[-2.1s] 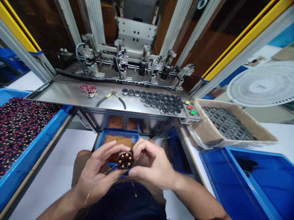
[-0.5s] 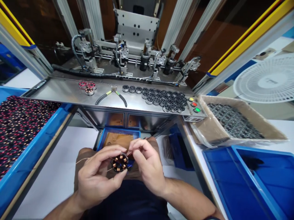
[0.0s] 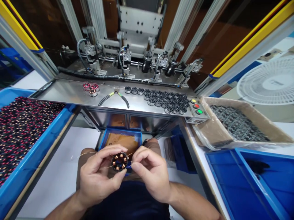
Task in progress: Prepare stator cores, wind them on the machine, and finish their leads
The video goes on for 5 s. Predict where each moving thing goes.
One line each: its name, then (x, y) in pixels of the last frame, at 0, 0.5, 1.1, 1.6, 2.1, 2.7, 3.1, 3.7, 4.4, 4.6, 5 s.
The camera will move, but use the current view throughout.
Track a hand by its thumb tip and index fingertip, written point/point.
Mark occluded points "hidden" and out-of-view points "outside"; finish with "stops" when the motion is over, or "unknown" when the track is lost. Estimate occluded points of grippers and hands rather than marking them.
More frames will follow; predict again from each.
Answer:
copper-wound stator core: (120, 161) (118, 165) (118, 165) (123, 170) (126, 170) (126, 164) (128, 157) (130, 155) (130, 156) (130, 161) (129, 160)
left hand: (123, 166)/(121, 152) (122, 169)/(123, 155) (122, 168)/(121, 154) (126, 181)/(131, 159) (132, 182)/(130, 158) (131, 175)/(121, 151) (123, 165)/(130, 149) (114, 173)/(116, 161) (124, 169)/(127, 152) (128, 173)/(124, 159) (125, 168)/(119, 153)
right hand: (132, 164)/(134, 165) (133, 168)/(133, 168) (130, 175)/(128, 177) (127, 192)/(124, 178) (141, 179)/(138, 179) (139, 164)/(136, 167) (139, 158)/(137, 160) (143, 153)/(140, 157) (143, 158)/(141, 163) (140, 153)/(140, 164) (136, 150)/(138, 163)

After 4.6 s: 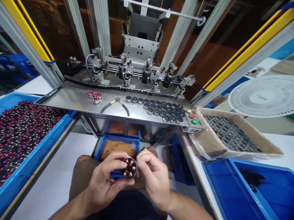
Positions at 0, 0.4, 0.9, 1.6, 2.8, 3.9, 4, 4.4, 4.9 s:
copper-wound stator core: (130, 168) (128, 167) (128, 168) (130, 171) (130, 174) (128, 170) (131, 167) (129, 164) (128, 155)
left hand: (127, 181)/(124, 165) (124, 175)/(120, 159) (123, 177)/(119, 162) (119, 177)/(132, 163) (125, 156)/(138, 173) (126, 150)/(144, 173) (129, 157)/(142, 171) (129, 177)/(126, 153) (126, 167)/(124, 155)
right hand: (139, 160)/(139, 171) (135, 157)/(136, 170) (136, 159)/(136, 170) (141, 174)/(138, 174) (139, 171)/(136, 171) (141, 164)/(136, 168) (142, 161)/(138, 165) (141, 158)/(138, 162) (129, 169)/(132, 177)

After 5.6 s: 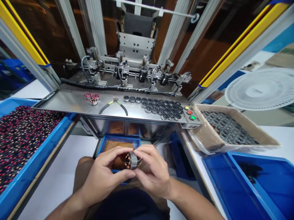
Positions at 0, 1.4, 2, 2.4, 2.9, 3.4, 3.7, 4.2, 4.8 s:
copper-wound stator core: (132, 161) (130, 164) (98, 171) (86, 154) (80, 158) (90, 158) (100, 159) (103, 159) (103, 163)
green and black wire cutters: (114, 105) (114, 105) (114, 105) (112, 104) (123, 100) (131, 193) (126, 181) stops
left hand: (131, 171)/(131, 151) (126, 172)/(133, 158) (98, 177)/(100, 164) (87, 162)/(82, 148) (82, 165)/(82, 149) (94, 164)/(92, 150) (102, 165)/(100, 150) (106, 166)/(104, 151) (103, 168)/(104, 159)
right hand: (135, 165)/(136, 153) (150, 165)/(150, 155) (121, 129)/(123, 124) (109, 104)/(115, 101) (127, 100)/(126, 96) outside/(123, 184) (130, 198)/(117, 169) (130, 195)/(114, 171) (131, 198)/(114, 168)

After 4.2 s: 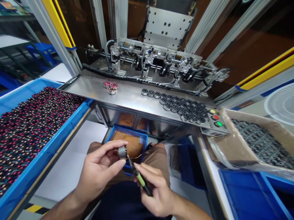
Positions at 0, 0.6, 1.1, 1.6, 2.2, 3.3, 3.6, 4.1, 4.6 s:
copper-wound stator core: (122, 152) (123, 157) (123, 157) (126, 165) (124, 163) (123, 158) (122, 159) (119, 157) (105, 156)
green and black wire cutters: (139, 177) (139, 178) (141, 178) (139, 177) (142, 173) (143, 185) (142, 184) (151, 170) (156, 170)
left hand: (124, 159)/(124, 144) (122, 162)/(125, 153) (121, 162)/(125, 153) (121, 170)/(126, 161) (121, 171)/(126, 162) (115, 166)/(121, 157) (114, 166)/(120, 158) (117, 165)/(113, 149) (98, 165)/(107, 136)
right hand: (144, 193)/(131, 166) (145, 197)/(132, 164) (145, 193)/(134, 166) (144, 197)/(135, 160) (145, 189)/(136, 161) outside/(133, 174) outside/(133, 172) (149, 197)/(141, 165) (156, 193)/(148, 168)

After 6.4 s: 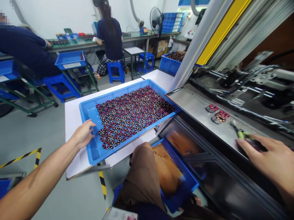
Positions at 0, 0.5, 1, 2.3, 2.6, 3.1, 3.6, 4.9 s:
green and black wire cutters: (243, 135) (247, 137) (250, 141) outside stops
copper-wound stator core: (218, 119) (218, 119) (218, 119) outside outside outside outside outside
right hand: (239, 141)/(245, 139) (243, 140)/(247, 138) (249, 145)/(255, 144) unknown

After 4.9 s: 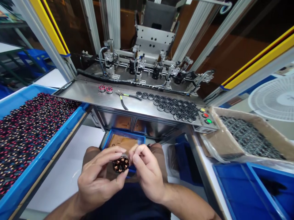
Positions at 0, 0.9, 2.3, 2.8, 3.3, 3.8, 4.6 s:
copper-wound stator core: (121, 164) (120, 160) (118, 165) (123, 167) (124, 162) (126, 157) (130, 158)
left hand: (122, 169)/(121, 156) (124, 165)/(121, 151) (121, 169)/(121, 154) (126, 177)/(129, 159) (129, 172)/(121, 154) (123, 172)/(129, 147) (107, 163)/(113, 158)
right hand: (134, 156)/(135, 162) (133, 161)/(134, 166) (130, 176)/(129, 172) (124, 188)/(123, 180) (138, 170)/(134, 166) (138, 156)/(135, 161) (140, 155)/(139, 160)

